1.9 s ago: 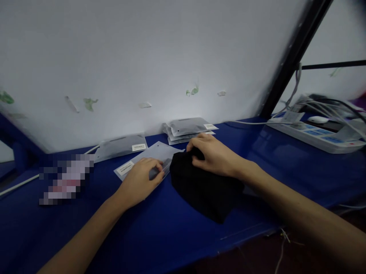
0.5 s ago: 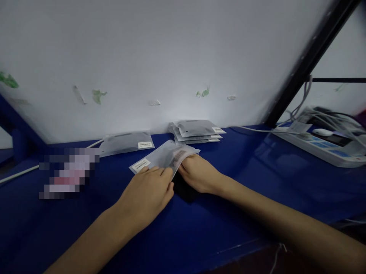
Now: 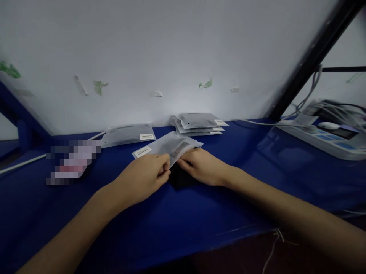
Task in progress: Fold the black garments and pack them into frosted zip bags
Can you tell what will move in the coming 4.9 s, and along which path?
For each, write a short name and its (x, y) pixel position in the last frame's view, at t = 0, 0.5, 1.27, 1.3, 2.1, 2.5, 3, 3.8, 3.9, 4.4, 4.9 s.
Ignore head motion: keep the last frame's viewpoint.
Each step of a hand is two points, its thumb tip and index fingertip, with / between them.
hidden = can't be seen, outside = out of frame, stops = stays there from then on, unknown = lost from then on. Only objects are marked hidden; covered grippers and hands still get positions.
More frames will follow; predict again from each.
frosted zip bag: (167, 147) (165, 145) (158, 150) (157, 151) (159, 153) (159, 154) (164, 153) (165, 150) (165, 151) (160, 158) (146, 205)
black garment: (181, 176) (174, 170) (161, 173) (161, 173) (166, 166) (162, 164) (169, 160) hidden hidden hidden (152, 208)
left hand: (166, 171)/(164, 175) (161, 168)/(158, 173) (142, 171)/(141, 166) (145, 173)/(141, 167) (157, 175)/(149, 167) (136, 170)/(141, 166) (151, 182)/(161, 165) (158, 178)/(162, 181) (157, 179)/(161, 184) (147, 185)/(153, 194) (173, 183)/(173, 158)
right hand: (178, 162)/(174, 167) (173, 183)/(166, 177) (183, 167)/(176, 149) (183, 168)/(175, 149) (195, 158)/(191, 157) (183, 167)/(185, 161) (197, 151)/(190, 149) (162, 181)/(164, 177) (163, 182)/(165, 178) (193, 141)/(193, 141) (188, 150)/(184, 144)

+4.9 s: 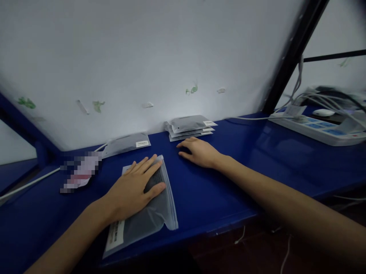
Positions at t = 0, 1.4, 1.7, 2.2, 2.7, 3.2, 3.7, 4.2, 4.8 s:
frosted zip bag: (143, 205) (126, 144) (129, 137) (125, 139) stops
black garment: (146, 207) (126, 143) hidden hidden hidden hidden hidden hidden hidden
frosted zip bag: (191, 123) (191, 123) (191, 123) (191, 123) (187, 122) (186, 124) (162, 155) (165, 176) (173, 183)
black garment: hidden hidden hidden hidden hidden hidden hidden (166, 178) (173, 184)
left hand: (164, 184)/(165, 161) (111, 128)/(107, 128) (137, 146)/(133, 139) (143, 147)/(138, 141) (159, 161)/(161, 156) (159, 162)/(162, 157) (161, 157)/(164, 145) (171, 167)/(166, 167) (182, 176)/(179, 156)
right hand: (180, 153)/(176, 148) (182, 149)/(183, 149) (182, 150)/(183, 149) (183, 150)/(184, 149) (199, 131)/(200, 125) (205, 128)/(204, 124) (164, 177)/(169, 173) (180, 148)/(182, 150) (177, 147)/(180, 152)

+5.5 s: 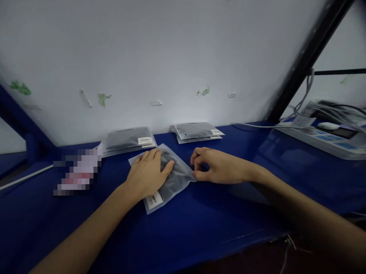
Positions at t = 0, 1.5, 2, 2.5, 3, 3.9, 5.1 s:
frosted zip bag: (162, 176) (166, 185) (169, 186) (176, 189) (177, 184) (129, 199) (112, 192)
black garment: (166, 176) (168, 186) (171, 187) (179, 190) (192, 168) (197, 164) (198, 159)
left hand: (172, 161)/(164, 153) (179, 171)/(172, 154) (182, 172)/(173, 153) (188, 173)/(179, 154) (185, 167)/(175, 152) (164, 156)/(162, 159) (169, 164)/(168, 163)
right hand: (192, 175)/(200, 178) (192, 158)/(195, 151) (187, 162)/(186, 158) (184, 160)/(185, 160) (194, 155)/(201, 160) (182, 170)/(192, 167) (238, 136)/(239, 131)

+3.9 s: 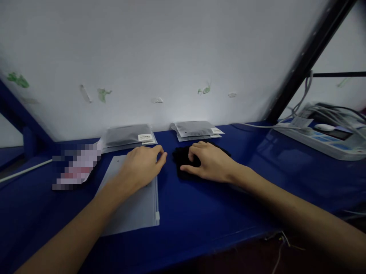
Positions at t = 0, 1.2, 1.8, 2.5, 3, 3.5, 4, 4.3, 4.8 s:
frosted zip bag: (129, 194) (110, 188) stops
black garment: (197, 161) (198, 156) (191, 156) (191, 156) (192, 155) (188, 156) (193, 151) (200, 149) (211, 171)
left hand: (164, 153)/(162, 156) (169, 160)/(168, 160) (163, 160)/(161, 156) (162, 157)/(159, 157) (158, 153)/(157, 150) (153, 153)/(153, 156) (150, 146)/(149, 148) (157, 142)/(154, 142) (179, 160)/(177, 158)
right hand: (182, 167)/(192, 164) (238, 134)/(238, 130) (224, 152)/(220, 146) (224, 153)/(219, 146) (230, 145)/(224, 139) (221, 137)/(221, 139) (232, 133)/(229, 130) (245, 131)/(241, 126) (256, 144)/(247, 144)

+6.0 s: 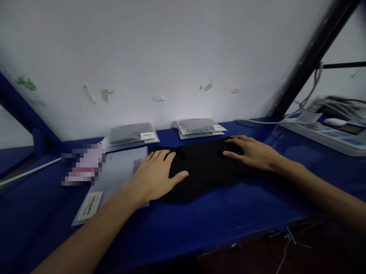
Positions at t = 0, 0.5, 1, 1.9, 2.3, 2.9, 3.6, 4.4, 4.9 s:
black garment: (203, 167) (205, 166) (206, 172) (209, 181) (202, 179) (202, 177) (202, 177) (202, 182) (200, 181)
left hand: (187, 171)/(177, 154) (187, 172)/(181, 155) (188, 171)/(179, 168) (181, 165)/(184, 165) (177, 143)/(176, 138) (183, 157)/(177, 148) (183, 158)/(178, 149) (182, 158)/(180, 152) (175, 144)/(173, 144)
right hand: (225, 154)/(225, 142) (228, 150)/(225, 142) (231, 151)/(226, 149) (238, 153)/(231, 151) (221, 127)/(217, 127) (215, 144)/(214, 140) (217, 144)/(214, 141) (220, 138)/(220, 138) (224, 135)/(222, 136)

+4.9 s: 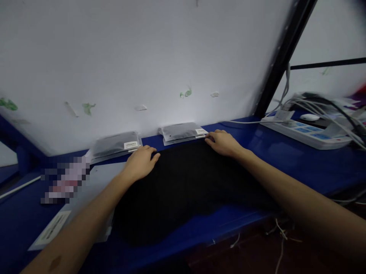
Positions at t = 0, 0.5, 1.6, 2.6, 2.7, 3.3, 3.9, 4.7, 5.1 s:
black garment: (185, 186) (185, 178) (186, 186) (189, 182) (189, 182) (187, 182) (184, 183) (181, 172) (181, 166)
left hand: (158, 153)/(157, 153) (154, 147)/(156, 145) (165, 167)/(164, 162) (168, 170)/(168, 164) (168, 170)/(168, 165) (167, 171)/(166, 166) (151, 220)/(154, 209) (127, 175)/(128, 183) (152, 159)/(153, 156)
right hand: (206, 140)/(206, 140) (212, 134)/(209, 132) (205, 152)/(206, 154) (205, 150)/(207, 152) (205, 150)/(207, 152) (204, 150)/(206, 152) (223, 173)/(222, 169) (247, 164)/(242, 163) (206, 147)/(205, 148)

